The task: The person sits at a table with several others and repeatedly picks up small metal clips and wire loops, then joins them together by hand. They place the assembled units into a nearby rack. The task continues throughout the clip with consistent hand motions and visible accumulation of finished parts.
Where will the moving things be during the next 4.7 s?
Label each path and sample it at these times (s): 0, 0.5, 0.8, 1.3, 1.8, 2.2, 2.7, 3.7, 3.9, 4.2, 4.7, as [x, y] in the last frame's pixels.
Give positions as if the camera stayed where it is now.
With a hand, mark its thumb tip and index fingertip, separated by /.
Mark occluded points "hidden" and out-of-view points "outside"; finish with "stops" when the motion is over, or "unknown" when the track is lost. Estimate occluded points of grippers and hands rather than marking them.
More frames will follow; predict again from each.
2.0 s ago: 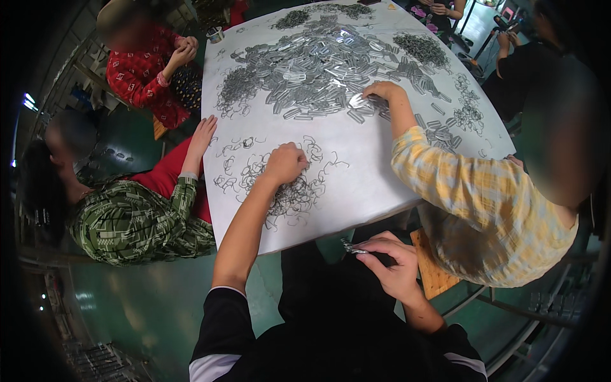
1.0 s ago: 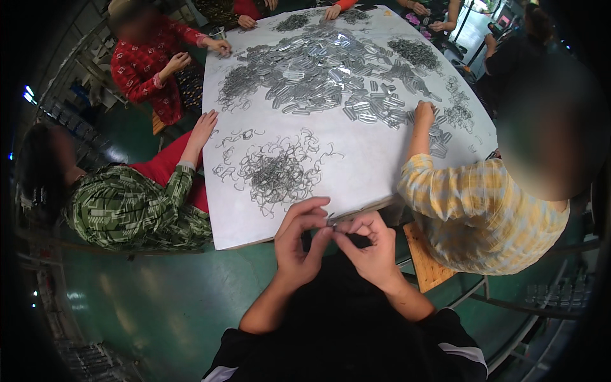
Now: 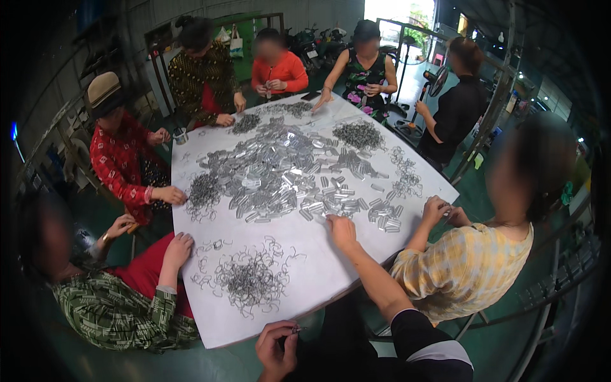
chain of metal clips and wire hooks: [297, 330] [310, 334] [313, 328] [294, 320] [303, 322] [307, 326] [311, 315] [312, 322] [313, 322] [311, 321] [313, 327]
slotted silver metal clip: [330, 218] [318, 273] [318, 301] [296, 319] [305, 321] [316, 325] [323, 319] [320, 320] [322, 321] [321, 321] [318, 324]
curved wire hook: hidden hidden hidden hidden hidden hidden hidden hidden hidden [268, 290] [314, 339]
left hand: [293, 333]/[291, 331] [306, 336]/[305, 336] [309, 334]/[307, 332] [298, 327]/[293, 324] [308, 331]/[300, 325] [258, 288]/[257, 284] [264, 275]/[263, 270] [265, 282]/[265, 282] [266, 282]/[266, 283] [264, 285]/[265, 284] [313, 344]/[306, 339]
right hand: [326, 222]/[328, 219] [322, 274]/[321, 265] [318, 302]/[319, 281] [302, 324]/[300, 314] [306, 326]/[308, 319] [318, 332]/[322, 323] [324, 326]/[328, 318] [323, 327]/[326, 319] [323, 328]/[326, 319] [322, 328]/[325, 319] [318, 331]/[321, 323]

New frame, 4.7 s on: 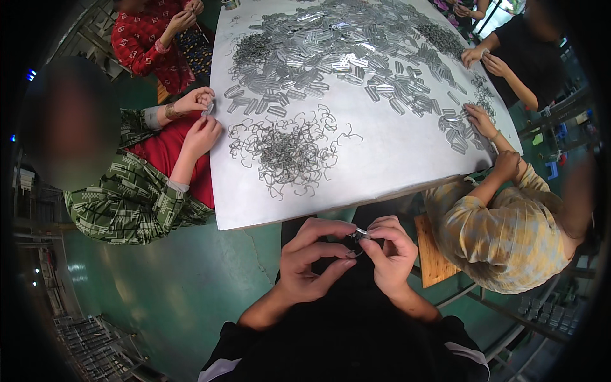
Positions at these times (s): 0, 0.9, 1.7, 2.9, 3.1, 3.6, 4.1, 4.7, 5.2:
chain of metal clips and wire hooks: [357, 236] hidden [343, 224] [396, 211] [500, 324] hidden outside outside outside
slotted silver metal clip: [362, 233] hidden [358, 231] [500, 294] hidden hidden hidden hidden hidden
left hand: [350, 260]/[346, 252] [329, 166]/[325, 162] [322, 176]/[324, 171] [344, 202]/[356, 155] [362, 171]/[378, 142] [419, 192]/[438, 173] [442, 221]/[459, 208] [449, 266]/[469, 248] [446, 263]/[465, 248]

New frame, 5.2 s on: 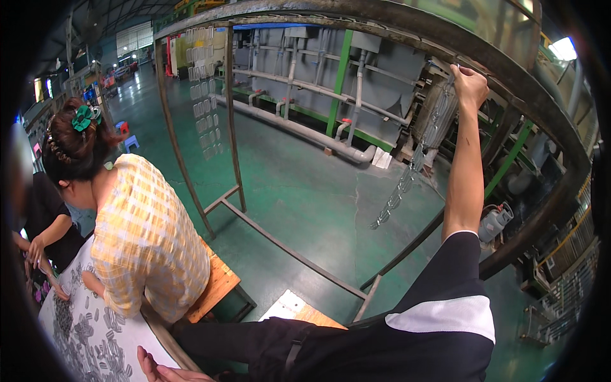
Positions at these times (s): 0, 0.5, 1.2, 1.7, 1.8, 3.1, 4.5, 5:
chain of metal clips and wire hooks: [417, 160] [372, 207] hidden hidden hidden hidden hidden hidden
left hand: [158, 368]/[143, 356] outside outside outside outside outside outside outside
right hand: [453, 64]/[461, 68] [401, 107]/[401, 102] outside outside outside outside outside outside

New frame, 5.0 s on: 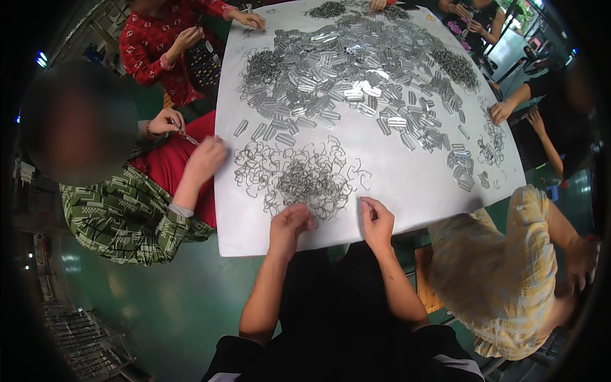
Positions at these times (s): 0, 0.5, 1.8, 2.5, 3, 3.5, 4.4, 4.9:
curved wire hook: [311, 220] hidden hidden [361, 243] [358, 230] [360, 222] [364, 233] [353, 241]
slotted silver metal clip: hidden hidden [374, 216] [385, 230] [372, 236] [363, 223] [369, 220] [367, 237]
left hand: [305, 213]/[307, 211] [306, 221]/[304, 219] [310, 221]/[309, 219] [354, 245]/[355, 240] [349, 234]/[354, 231] [353, 228]/[354, 225] [361, 242]/[360, 237] [347, 247]/[346, 240]
right hand: [363, 203]/[363, 198] [324, 134]/[333, 130] [378, 216]/[375, 210] [387, 233]/[390, 224] [370, 242]/[380, 238] [363, 234]/[367, 220] [370, 232]/[371, 226] [369, 243]/[372, 236]

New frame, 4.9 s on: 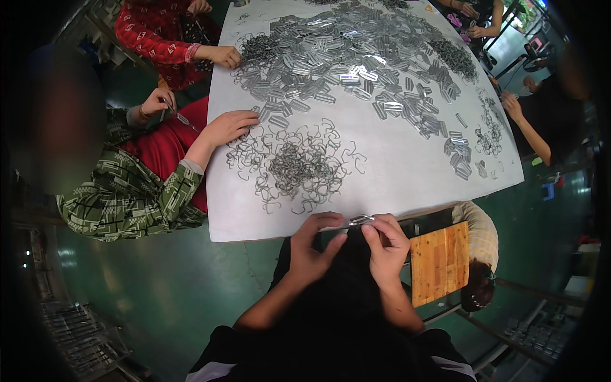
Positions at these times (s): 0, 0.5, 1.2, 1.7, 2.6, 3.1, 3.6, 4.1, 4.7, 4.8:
slotted silver metal clip: [360, 221] [374, 210] [385, 205] [378, 217] [379, 215] [381, 215] [366, 212] [342, 219] stops
curved wire hook: hidden hidden hidden hidden hidden hidden [325, 184] [333, 216] [335, 214] [337, 212]
left hand: [339, 230]/[338, 223] [304, 155]/[302, 153] [304, 130]/[303, 126] [299, 143]/[293, 141] [296, 138]/[295, 133] [300, 141]/[298, 140] [325, 187]/[325, 182] [335, 227]/[330, 222] [343, 224]/[333, 220] [345, 223]/[334, 219]
right hand: [362, 227]/[365, 219] [374, 217]/[377, 209] [386, 209]/[388, 201] [379, 222]/[381, 215] [382, 219]/[383, 211] [384, 219]/[385, 213] [372, 220]/[374, 214] [346, 235]/[348, 228] [369, 188]/[369, 181] [379, 153]/[380, 149]

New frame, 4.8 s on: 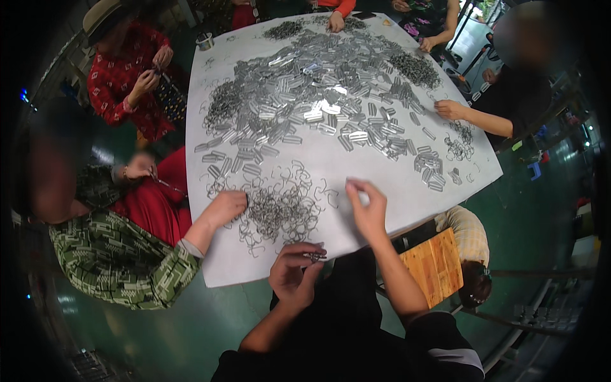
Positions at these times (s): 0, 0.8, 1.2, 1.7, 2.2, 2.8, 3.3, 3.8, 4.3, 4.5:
slotted silver metal clip: [317, 256] [323, 266] [329, 271] [339, 280] [334, 277] [327, 281] [330, 292] [326, 292] [322, 297] [327, 294]
curved wire hook: [312, 254] [317, 259] [329, 268] [335, 276] hidden hidden hidden hidden hidden hidden
slotted silver metal clip: hidden [356, 165] [346, 233] [349, 268] [352, 273] [339, 283] [338, 293] [334, 288] stops
left hand: [321, 263]/[310, 261] [315, 265]/[309, 264] [325, 273]/[321, 271] [334, 284]/[327, 276] [277, 217]/[273, 207] [285, 213]/[279, 203] [287, 194]/[287, 192] [288, 212]/[288, 208] [274, 222]/[272, 222] [270, 203]/[268, 200]
right hand: [349, 188]/[350, 183] [362, 169]/[361, 161] [350, 239]/[350, 226] [351, 279]/[353, 275] [357, 278]/[359, 270] [342, 287]/[343, 279] [339, 297]/[339, 288] [337, 293]/[337, 284] stops

